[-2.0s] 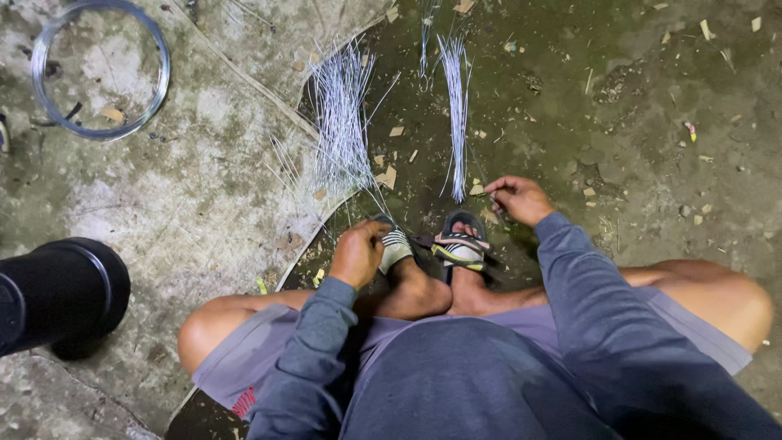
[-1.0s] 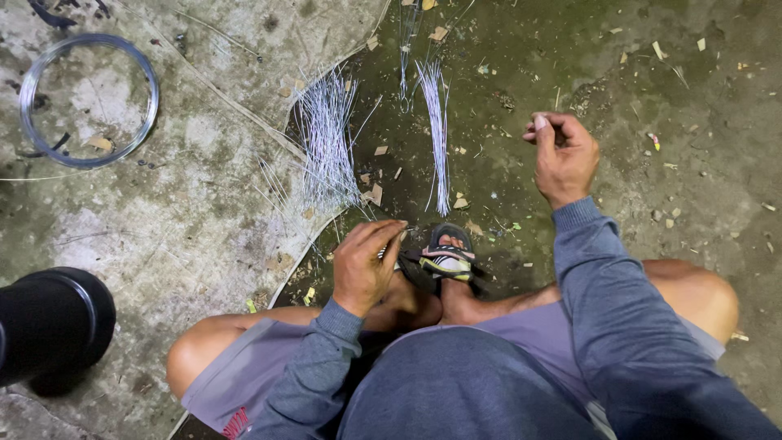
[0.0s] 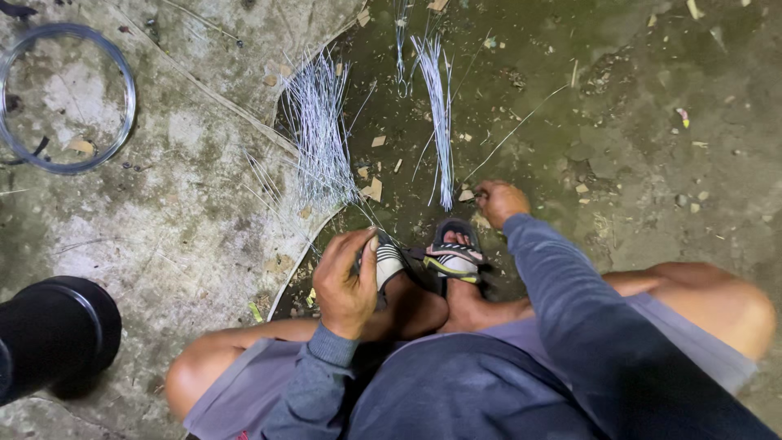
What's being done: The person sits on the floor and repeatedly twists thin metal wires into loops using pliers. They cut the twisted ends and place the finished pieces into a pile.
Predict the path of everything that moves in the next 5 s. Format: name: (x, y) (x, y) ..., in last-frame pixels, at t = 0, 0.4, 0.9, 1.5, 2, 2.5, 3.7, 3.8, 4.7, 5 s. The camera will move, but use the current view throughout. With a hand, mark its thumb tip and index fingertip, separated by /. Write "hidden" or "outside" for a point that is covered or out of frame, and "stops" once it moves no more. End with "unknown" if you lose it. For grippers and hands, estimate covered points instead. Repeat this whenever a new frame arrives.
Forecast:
thin wire strands with loop: (373, 227) (360, 219) (361, 211) (386, 197) (421, 219) (466, 168) (379, 131) (380, 147) (418, 113) (493, 136)
single straight wire: (513, 131) (514, 129) (485, 157) (416, 221) hidden hidden hidden hidden hidden hidden
left hand: (372, 242)/(369, 230) (358, 232)/(359, 222) (359, 222)/(362, 211) (382, 214)/(380, 197) (415, 239)/(419, 220) (448, 200)/(478, 189) (382, 168)/(403, 162) (384, 169)/(407, 161) (402, 191)/(422, 199) (424, 244)/(438, 259)
right hand: (479, 200)/(478, 188) (466, 197)/(461, 193) (473, 198)/(467, 191) (425, 231)/(423, 219) (434, 226)/(423, 208) (492, 122)/(485, 119) (429, 311)/(420, 264) (415, 321)/(411, 281) (425, 298)/(428, 271) (539, 101)/(518, 73)

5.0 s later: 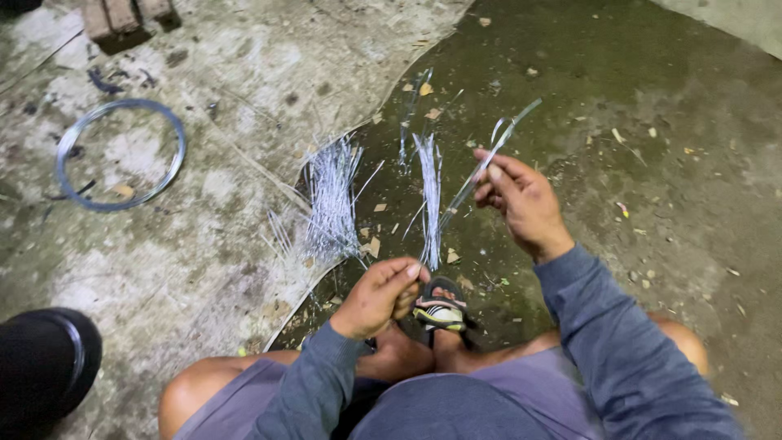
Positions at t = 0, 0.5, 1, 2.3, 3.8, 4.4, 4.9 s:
thin wire strands with loop: (464, 192) (475, 214) (460, 224) (464, 247) (455, 277) (447, 277) (439, 269)
left hand: (414, 268)/(424, 282) (403, 286)/(411, 294) (438, 254)/(435, 246) (438, 269)/(440, 257) (432, 287)/(437, 277) (431, 285)/(435, 275) (423, 272)/(423, 265)
right hand: (493, 173)/(479, 158) (512, 186)/(503, 187) (467, 222)/(462, 224) (484, 243)/(488, 236) (466, 257)/(457, 248) (469, 278)/(464, 267) (451, 290)/(442, 291)

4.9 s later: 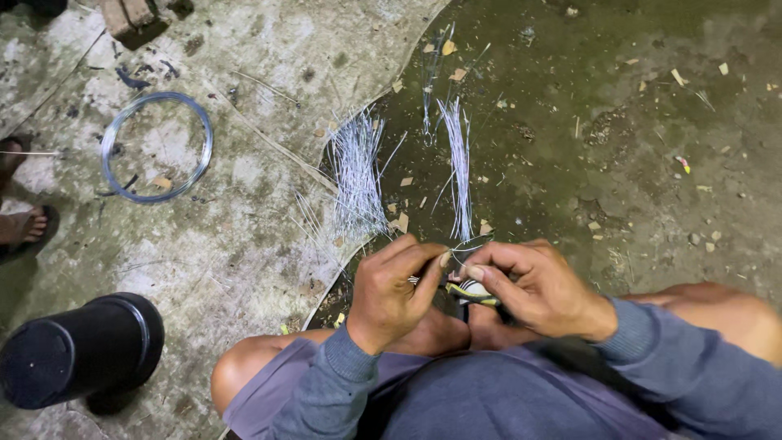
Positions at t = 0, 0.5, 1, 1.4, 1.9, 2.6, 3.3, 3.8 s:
thin wire strands with loop: (462, 253) (476, 276) (468, 249) (489, 286) (459, 249) (471, 253) (416, 216) (388, 207)
pliers with yellow-black handles: (469, 292) (469, 292) (469, 292) (469, 292) (469, 292) (469, 292) (447, 292) (449, 275)
left hand: (443, 259)/(442, 251) (450, 282)/(456, 274) (447, 268)/(451, 258) (459, 296)/(465, 286) (436, 263)/(441, 251) (456, 266)/(457, 259) (409, 244)/(416, 221) (380, 221)/(389, 207)
right hand: (476, 274)/(467, 274) (469, 264)/(463, 279) (477, 274)/(484, 271) (487, 271)/(484, 274) (468, 269)/(458, 278) (502, 222)/(508, 246) (465, 312)/(464, 273) (451, 289)/(458, 281)

